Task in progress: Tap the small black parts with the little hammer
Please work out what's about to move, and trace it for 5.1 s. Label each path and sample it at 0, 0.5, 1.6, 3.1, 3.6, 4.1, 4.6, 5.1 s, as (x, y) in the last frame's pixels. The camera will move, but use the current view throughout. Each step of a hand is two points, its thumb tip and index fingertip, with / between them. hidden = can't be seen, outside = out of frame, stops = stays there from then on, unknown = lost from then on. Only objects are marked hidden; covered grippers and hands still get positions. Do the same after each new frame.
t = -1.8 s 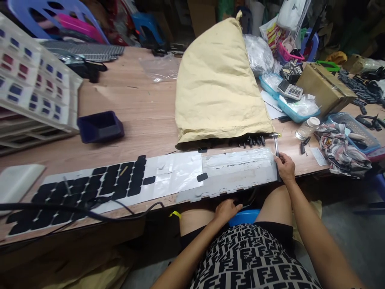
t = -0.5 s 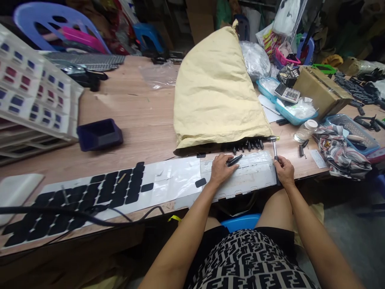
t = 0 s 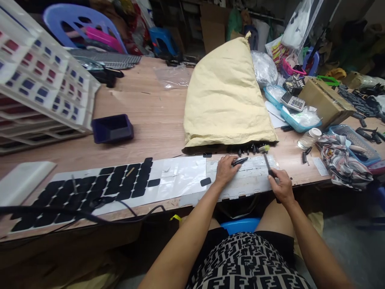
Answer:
small metal hammer with black grip: (269, 169) (255, 169) (279, 160) (278, 161) (259, 172) (252, 175) (279, 160) (276, 161)
small black plastic part: (240, 161) (241, 162) (251, 186) hidden hidden hidden hidden hidden
small black plastic part: hidden hidden hidden (242, 163) (241, 164) (239, 162) (242, 163) (244, 217)
left hand: (239, 164)/(239, 160) (239, 164)/(239, 162) (245, 188)/(247, 183) (239, 167)/(237, 165) (240, 166)/(239, 163) (240, 165)/(240, 162) (240, 165)/(240, 163) (242, 217)/(243, 213)
right hand: (270, 176)/(269, 169) (259, 178)/(255, 171) (278, 164)/(278, 161) (277, 166)/(277, 162) (263, 180)/(260, 173) (256, 183)/(252, 176) (277, 164)/(277, 161) (276, 165)/(275, 162)

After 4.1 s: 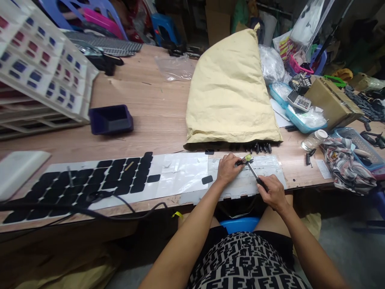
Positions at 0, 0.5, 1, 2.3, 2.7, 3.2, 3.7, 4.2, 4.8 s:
small metal hammer with black grip: (256, 176) (283, 161) (280, 162) (281, 162) (265, 174) (257, 177) (281, 163) stops
small black plastic part: (242, 161) (245, 163) (245, 216) hidden hidden hidden hidden hidden hidden
left hand: (244, 164)/(243, 161) (244, 165)/(243, 162) (243, 217)/(243, 213) (245, 166)/(244, 163) (245, 165)/(244, 162) (245, 165)/(245, 162) (246, 166)/(245, 163) (239, 210)/(238, 208) (239, 148)/(237, 150)
right hand: (260, 184)/(256, 176) (282, 165)/(280, 162) (280, 166)/(279, 163) (280, 167)/(280, 163) (268, 183)/(266, 175) (261, 184)/(258, 177) (280, 168)/(279, 164) stops

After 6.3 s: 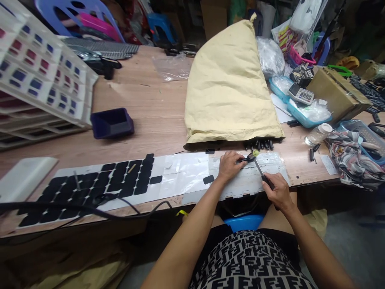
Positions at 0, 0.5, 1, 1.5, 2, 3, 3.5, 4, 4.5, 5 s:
small metal hammer with black grip: (261, 173) (282, 157) (285, 157) (285, 157) (285, 158) (264, 172) (265, 168) (289, 157) stops
small black plastic part: (245, 160) (247, 160) (253, 213) hidden hidden hidden hidden hidden hidden hidden
small black plastic part: hidden hidden hidden hidden hidden (245, 161) (246, 160) (248, 179) hidden hidden
left hand: (245, 162)/(245, 159) (245, 162)/(244, 159) (247, 214)/(249, 208) (253, 188)/(253, 187) (245, 148)/(241, 150) (246, 162)/(246, 159) (247, 163)/(246, 159) (249, 183)/(250, 179) (245, 208)/(241, 204) (244, 144)/(243, 147)
right hand: (264, 181)/(261, 173) (280, 164)/(281, 159) (283, 161)/(283, 158) (283, 161)/(283, 159) (283, 162)/(282, 159) (267, 181)/(264, 173) (269, 176)/(266, 169) (287, 160)/(287, 157) stops

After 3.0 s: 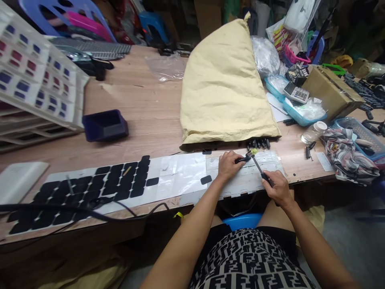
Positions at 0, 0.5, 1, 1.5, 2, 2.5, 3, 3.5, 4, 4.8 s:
small metal hammer with black grip: (261, 171) (263, 167) (286, 155) (286, 155) (285, 155) (285, 155) (285, 157) (262, 172) (264, 165) (281, 156)
small black plastic part: (242, 160) (243, 159) (246, 178) hidden hidden hidden hidden hidden hidden hidden
small black plastic part: hidden hidden hidden hidden hidden (240, 157) (244, 160) (243, 160) (244, 159) (246, 213)
left hand: (244, 161)/(244, 158) (244, 162)/(244, 158) (247, 182)/(247, 178) (243, 207)/(239, 203) (241, 143)/(240, 146) (239, 160)/(238, 157) (244, 162)/(244, 159) (245, 162)/(244, 158) (245, 162)/(244, 159) (249, 214)/(249, 211)
right hand: (264, 179)/(261, 171) (266, 174)/(264, 168) (284, 158)/(284, 156) (284, 159)/(284, 155) (284, 159)/(283, 156) (284, 159)/(283, 156) (284, 163)/(284, 158) (266, 179)/(262, 172) (267, 173)/(265, 166) (280, 160)/(280, 157)

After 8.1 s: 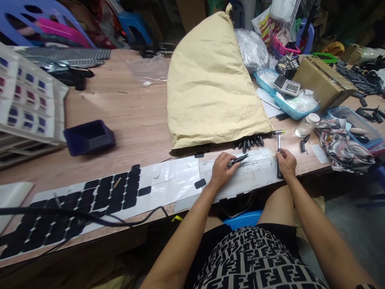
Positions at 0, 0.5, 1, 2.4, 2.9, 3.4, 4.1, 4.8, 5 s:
small metal hammer with black grip: (279, 149) (279, 150) (279, 151) (256, 172) (271, 158) (281, 151) stops
small black plastic part: hidden hidden (245, 149) (239, 160) (241, 159) (243, 177) hidden hidden hidden
small black plastic part: hidden hidden hidden hidden hidden hidden hidden (232, 152) (235, 163)
left hand: (239, 165)/(238, 163) (238, 206)/(236, 208) (247, 156)/(244, 156) (241, 162)/(239, 160) (241, 162)/(238, 161) (240, 182)/(240, 179) (248, 193)/(248, 189) (234, 154)/(232, 153) (235, 164)/(234, 161)
right hand: (278, 153)/(278, 150) (277, 153)/(277, 151) (277, 154)/(276, 151) (261, 180)/(257, 172) (271, 164)/(270, 158) (280, 154)/(279, 152) stops

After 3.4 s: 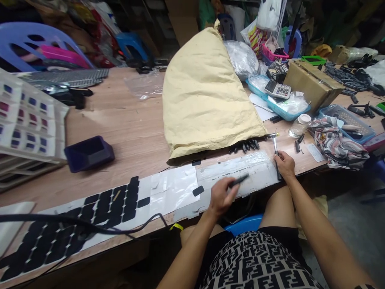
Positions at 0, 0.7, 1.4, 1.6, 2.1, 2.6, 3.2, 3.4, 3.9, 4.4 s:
small metal hammer with black grip: (276, 152) (276, 151) (275, 152) (275, 151) (269, 161) (249, 173) (263, 156) (274, 152) (270, 152) (270, 153)
small black plastic part: hidden hidden (229, 156) (232, 166) (234, 165) (232, 164) (233, 163) (233, 164) hidden hidden
left hand: (237, 185)/(237, 182) (246, 195)/(246, 192) (230, 158)/(228, 157) (232, 168)/(231, 165) (234, 168)/(233, 164) (235, 166)/(234, 163) (236, 165)/(234, 163) (235, 163)/(233, 164) (241, 210)/(240, 218) (251, 184)/(252, 185)
right hand: (275, 155)/(275, 153) (275, 155)/(275, 153) (275, 155)/(274, 154) (275, 155)/(274, 154) (269, 168)/(269, 162) (255, 181)/(251, 174) (263, 163)/(264, 157) (271, 154)/(272, 152) (269, 156)/(269, 153) (269, 157)/(269, 154)

